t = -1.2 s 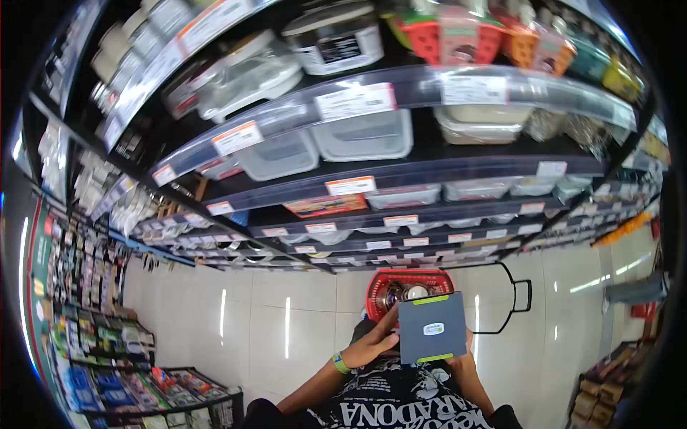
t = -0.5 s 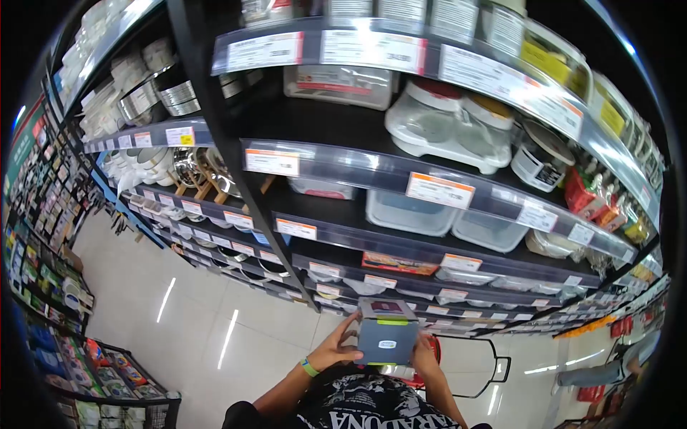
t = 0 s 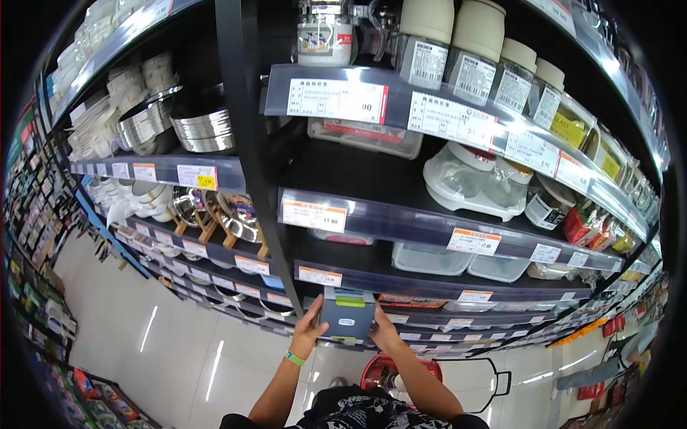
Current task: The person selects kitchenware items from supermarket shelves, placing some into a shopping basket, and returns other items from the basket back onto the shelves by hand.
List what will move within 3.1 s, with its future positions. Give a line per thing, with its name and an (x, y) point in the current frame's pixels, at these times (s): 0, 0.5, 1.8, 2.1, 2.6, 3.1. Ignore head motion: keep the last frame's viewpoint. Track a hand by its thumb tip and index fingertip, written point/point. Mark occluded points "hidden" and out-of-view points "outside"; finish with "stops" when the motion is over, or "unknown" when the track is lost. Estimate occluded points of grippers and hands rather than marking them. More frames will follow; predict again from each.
gray-blue box with lime-green clips: (347, 315) (342, 305) (345, 292) (345, 292) (345, 292) hidden
left hand: (329, 326)/(322, 300) (328, 287)/(329, 283) outside/(329, 427) (380, 406)/(379, 403) outside (397, 426)/(397, 426)
right hand: (378, 307)/(367, 298) (354, 300)/(359, 288) outside outside outside outside

